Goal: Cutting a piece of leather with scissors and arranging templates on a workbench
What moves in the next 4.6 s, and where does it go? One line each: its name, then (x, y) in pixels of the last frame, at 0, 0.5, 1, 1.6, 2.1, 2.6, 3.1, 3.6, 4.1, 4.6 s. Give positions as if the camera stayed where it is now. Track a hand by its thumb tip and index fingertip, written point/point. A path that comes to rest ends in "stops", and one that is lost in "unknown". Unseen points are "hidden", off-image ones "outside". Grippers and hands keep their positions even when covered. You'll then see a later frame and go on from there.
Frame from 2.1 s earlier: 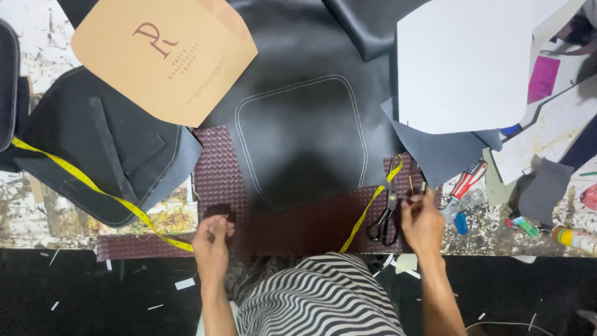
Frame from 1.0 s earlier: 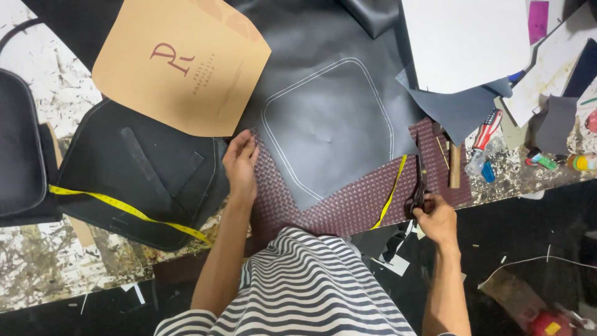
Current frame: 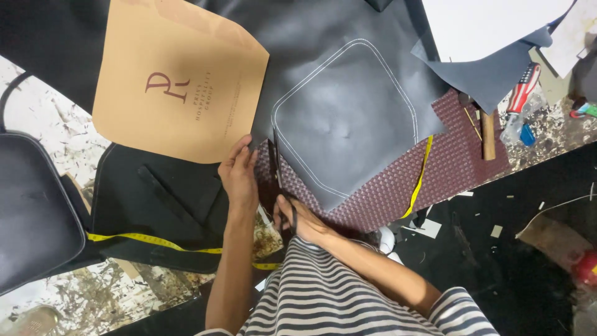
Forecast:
black-handled scissors: (281, 187) (268, 167) (267, 169) (264, 166) (264, 167) (266, 168) (271, 172) (433, 177) (468, 163) (464, 158)
large black leather sheet with traced outline: (322, 82) (322, 84) (321, 83) (321, 82) (322, 81) (323, 82) (323, 85) (318, 90) (314, 88) (288, 98)
left hand: (246, 149)/(249, 136) (246, 149)/(249, 140) (244, 149)/(249, 139) (244, 150)/(248, 140) (243, 151)/(248, 140) (239, 149)/(243, 140) (242, 152)/(245, 144) (291, 163)/(274, 147) (290, 138)/(262, 122) (244, 138)/(210, 116)
right hand: (272, 195)/(270, 211) (263, 180)/(257, 205) (260, 183)/(252, 204) (257, 179)/(250, 211) (253, 184)/(251, 208) (257, 183)/(253, 207) (263, 184)/(259, 209) (423, 176)/(421, 190) (447, 187)/(456, 189) (439, 183)/(449, 181)

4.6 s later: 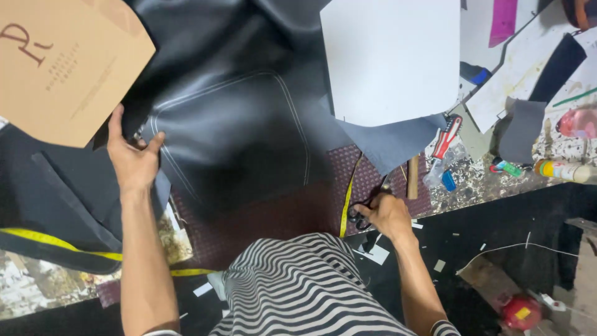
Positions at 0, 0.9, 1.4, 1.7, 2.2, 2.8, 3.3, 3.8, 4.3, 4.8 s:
black-handled scissors: (378, 191) (351, 234) (316, 220) (314, 217) (317, 212) (320, 189) (331, 192) (323, 167) (320, 156) (314, 144)
large black leather sheet with traced outline: (224, 103) (229, 116) (231, 116) (231, 115) (231, 115) (225, 116) stops
left hand: (161, 134)/(122, 105) (295, 184)/(287, 174) (308, 186)/(291, 175) (308, 186)/(293, 174) (310, 187)/(294, 175) (306, 192)/(290, 178) stops
right hand: (354, 211)/(366, 211) (350, 252)/(346, 255) (305, 224)/(299, 219) (306, 217)/(300, 214) (309, 222)/(304, 245) (311, 202)/(305, 224) (328, 203)/(336, 225) (320, 180)/(327, 201) (313, 171)/(323, 190) (297, 156)/(312, 177)

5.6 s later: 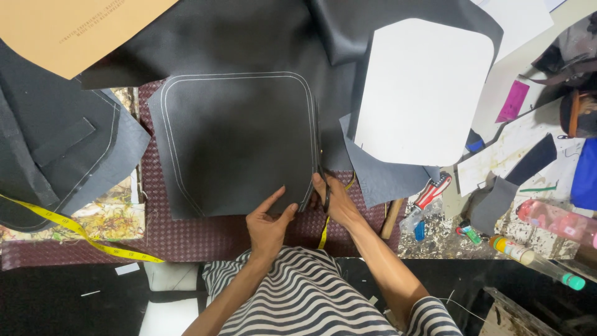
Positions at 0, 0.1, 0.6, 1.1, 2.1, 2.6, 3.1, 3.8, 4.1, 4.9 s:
black-handled scissors: (321, 161) (321, 160) (320, 161) (319, 161) (315, 157) (316, 158) (317, 158) (315, 156) (315, 155) (319, 190)
right hand: (307, 170)/(310, 195) (305, 166)/(307, 192) (310, 171)/(309, 198) (310, 170)/(308, 198) (310, 169)/(306, 200) (312, 169)/(308, 199) (312, 169)/(308, 196) (310, 169)/(307, 198) (310, 169)/(307, 197) (316, 205)/(307, 223)

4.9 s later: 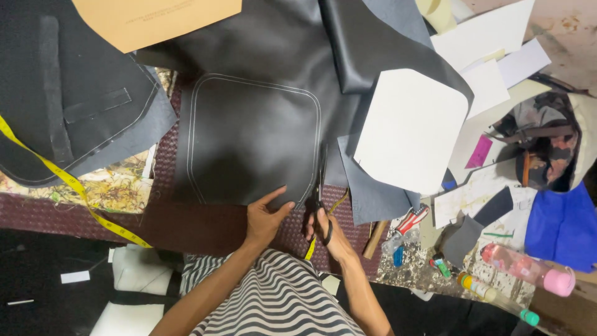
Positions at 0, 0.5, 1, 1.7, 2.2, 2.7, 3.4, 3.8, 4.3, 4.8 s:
black-handled scissors: (321, 194) (341, 228) (332, 236) (327, 231) (337, 224) stops
large black leather sheet with traced outline: (257, 101) (262, 104) (262, 104) (262, 104) (266, 102) (263, 102) (271, 99) (277, 98) stops
left hand: (292, 205)/(283, 186) (290, 212)/(286, 190) (281, 226)/(282, 215) (315, 156)/(310, 141) (299, 174)/(308, 167) (306, 195)/(302, 184) (290, 178)/(299, 178) (295, 175)/(301, 174) (298, 177)/(299, 176) (299, 179)/(305, 180)
right hand: (317, 206)/(303, 226) (334, 239)/(314, 252) (322, 251)/(325, 267) (313, 262)/(323, 258) (303, 193)/(314, 190) (303, 198)/(302, 194) (307, 178)/(307, 170) (309, 176)/(308, 175) (303, 178)/(304, 172) (304, 184)/(314, 181)

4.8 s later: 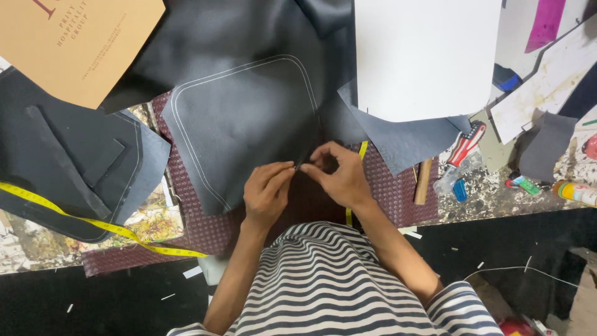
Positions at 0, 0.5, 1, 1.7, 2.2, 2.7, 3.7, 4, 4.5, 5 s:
left hand: (291, 168)/(296, 169) (306, 181)/(306, 181) (313, 182)/(301, 161) (307, 182)/(289, 152) (305, 183)/(274, 145) (306, 184)/(278, 148) (300, 182)/(277, 154) (299, 181)/(275, 153) (297, 180)/(277, 160) (296, 180)/(281, 160)
right hand: (302, 168)/(312, 160) (312, 175)/(309, 178) (320, 181)/(317, 185) (316, 181)/(314, 183) (322, 175)/(319, 174) (315, 173)/(314, 174) (305, 169)/(308, 171) (313, 165)/(313, 170) stops

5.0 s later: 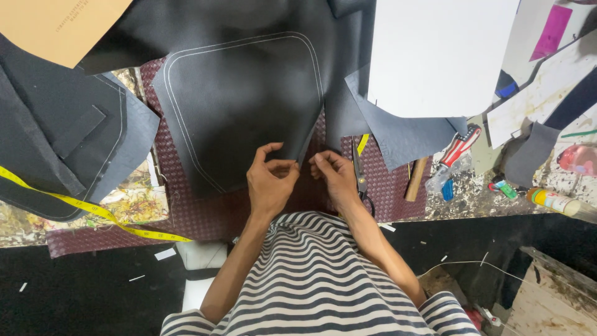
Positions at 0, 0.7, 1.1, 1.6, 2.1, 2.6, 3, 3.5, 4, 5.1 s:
tan cardboard template with logo: (58, 21) (58, 21) (58, 21) (58, 21) (58, 21) (58, 21) (58, 21) (58, 21) (58, 21) outside
white rounded template: (440, 51) (440, 51) (440, 51) (440, 51) (440, 51) (440, 51) (440, 51) (440, 51) (440, 39) (499, 55)
left hand: (297, 168)/(282, 146) (293, 159)/(283, 125) (294, 161)/(282, 126) (281, 202)/(268, 169) (282, 221)/(265, 187) (281, 218)/(263, 186) (278, 231)/(261, 187) (261, 237)/(260, 195) (47, 79)/(9, 72) (45, 186)/outside
right hand: (317, 155)/(313, 160) (305, 165)/(312, 135) (343, 163)/(348, 139) (364, 170)/(365, 154) (365, 168)/(364, 156) (368, 166)/(367, 156) (365, 170)/(380, 151) (357, 169)/(371, 155) (399, 114)/(396, 117) (436, 142)/(451, 129)

